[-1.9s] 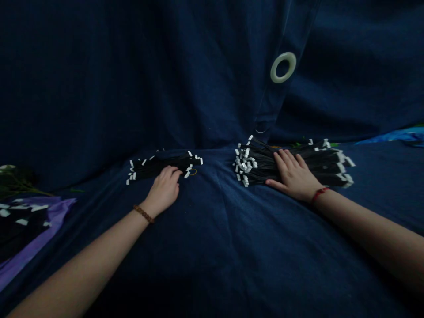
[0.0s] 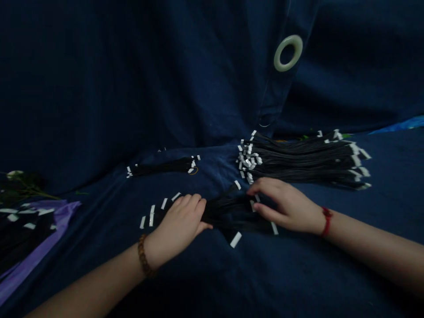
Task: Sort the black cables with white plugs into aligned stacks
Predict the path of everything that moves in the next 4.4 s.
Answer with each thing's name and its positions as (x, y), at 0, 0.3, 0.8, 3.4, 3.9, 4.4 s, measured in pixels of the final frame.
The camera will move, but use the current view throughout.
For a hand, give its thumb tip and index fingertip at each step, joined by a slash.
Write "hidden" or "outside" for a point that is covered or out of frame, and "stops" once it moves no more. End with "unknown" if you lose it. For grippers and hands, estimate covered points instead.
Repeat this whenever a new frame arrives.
bunch of black cables with white plugs: (209, 215) (207, 216) (204, 217) (238, 273) (243, 269) (244, 277)
left hand: (211, 226)/(207, 206) (197, 232)/(202, 236) (200, 216)/(200, 220) (197, 219)/(208, 211) (202, 284)/(208, 275) (195, 210)/(198, 199)
right hand: (255, 205)/(249, 195) (254, 245)/(240, 221) (263, 235)/(249, 238) (270, 237)/(265, 250) (318, 264)/(298, 263) (276, 231)/(269, 226)

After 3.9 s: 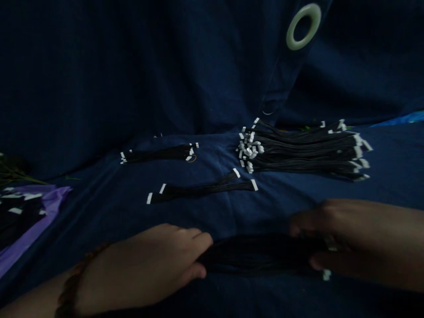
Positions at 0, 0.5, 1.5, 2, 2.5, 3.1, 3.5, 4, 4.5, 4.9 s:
bunch of black cables with white plugs: (242, 254) (242, 261) (244, 261) (243, 260) (243, 261) (237, 257) (240, 253) (309, 128) (303, 143) hidden
left hand: (200, 269)/(205, 260) (193, 197)/(196, 187) (192, 267)/(197, 259) (190, 195)/(190, 197) (215, 278)/(214, 255) (202, 259)/(218, 248) (214, 263)/(228, 250) (239, 269)/(250, 252) (179, 166)/(180, 155) (165, 162)/(159, 158)
right hand: (315, 250)/(296, 249) (275, 219)/(268, 214) unknown

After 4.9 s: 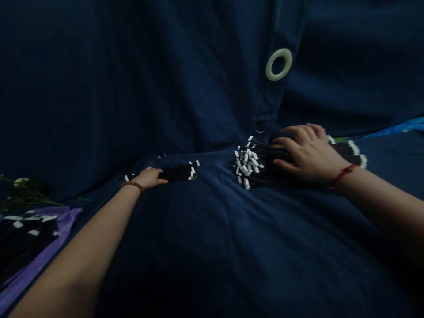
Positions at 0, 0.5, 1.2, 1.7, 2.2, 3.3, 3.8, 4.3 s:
bunch of black cables with white plugs: (163, 174) (158, 173) (193, 210) (189, 225) (191, 221) (225, 266) (229, 288) (226, 294)
left hand: (168, 180)/(163, 176) (158, 174)/(160, 170) (187, 217)/(194, 205) (204, 245)/(211, 244) (198, 222)/(200, 217) (212, 269)/(222, 255) (202, 315)/(214, 299) unknown
right hand: (275, 161)/(275, 143) (234, 225)/(226, 219) (239, 214)/(234, 204) (241, 245)/(229, 237) (256, 246)/(245, 252) unknown

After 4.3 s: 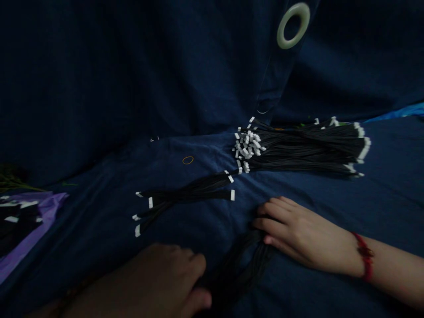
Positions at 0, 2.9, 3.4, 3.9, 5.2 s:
bunch of black cables with white plugs: (229, 274) (235, 237) (234, 234) (236, 238) (238, 233)
right hand: (264, 236)/(252, 229) (305, 233)/(293, 243) (293, 211)/(284, 216) (289, 206)/(286, 212) unknown

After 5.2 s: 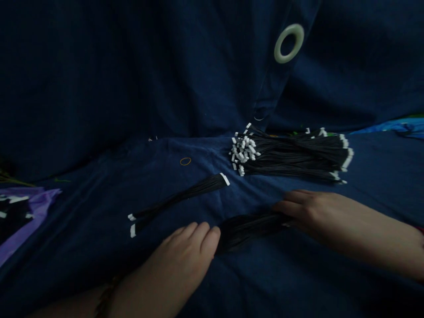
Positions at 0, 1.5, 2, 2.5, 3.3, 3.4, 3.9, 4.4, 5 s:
bunch of black cables with white plugs: (232, 233) (226, 236) (228, 237) (233, 234) (235, 236) (235, 236) (232, 236) (230, 236) (309, 133)
left hand: (205, 249)/(218, 238) (183, 252)/(201, 247) (199, 248)/(207, 243) (187, 205)/(185, 198) (201, 242)/(223, 229) (203, 243)/(221, 229) (219, 260)/(215, 230) (217, 244)/(219, 240) (190, 185)/(192, 193)

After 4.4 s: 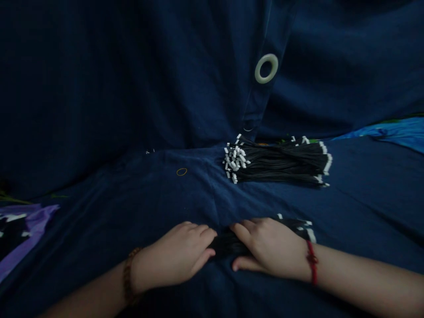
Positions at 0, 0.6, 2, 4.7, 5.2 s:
bunch of black cables with white plugs: (225, 243) (289, 143) (283, 157) hidden hidden
left hand: (213, 251)/(215, 247) (187, 195)/(189, 203) (190, 206)/(192, 206) stops
right hand: (232, 270)/(236, 237) (276, 150)/(282, 146) (247, 149)/(249, 150) unknown

